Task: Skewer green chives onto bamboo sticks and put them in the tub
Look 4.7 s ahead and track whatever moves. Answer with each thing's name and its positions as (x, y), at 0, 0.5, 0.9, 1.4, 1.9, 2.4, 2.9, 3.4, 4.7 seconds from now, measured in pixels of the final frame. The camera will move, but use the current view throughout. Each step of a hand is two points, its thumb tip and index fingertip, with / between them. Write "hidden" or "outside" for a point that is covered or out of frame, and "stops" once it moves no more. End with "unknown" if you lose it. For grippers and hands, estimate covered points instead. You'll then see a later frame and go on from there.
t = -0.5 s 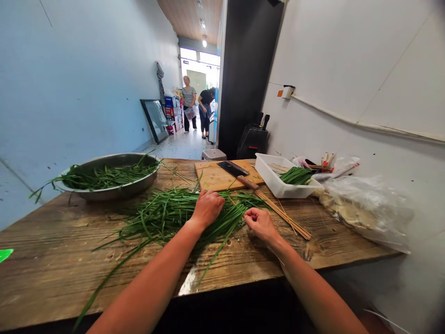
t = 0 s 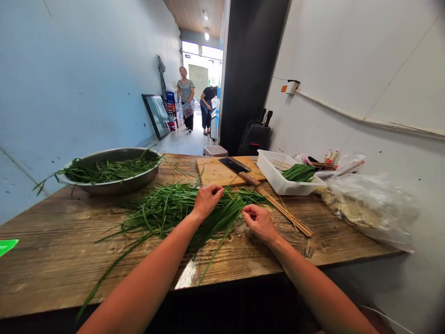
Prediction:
left hand: (223, 190)/(224, 193) (223, 190)/(224, 193) (223, 191)/(225, 191) (229, 196)/(231, 198) (221, 200)/(221, 202) (221, 189)/(224, 188) (222, 191)/(226, 192) (228, 198)/(232, 196) (220, 192)/(225, 192)

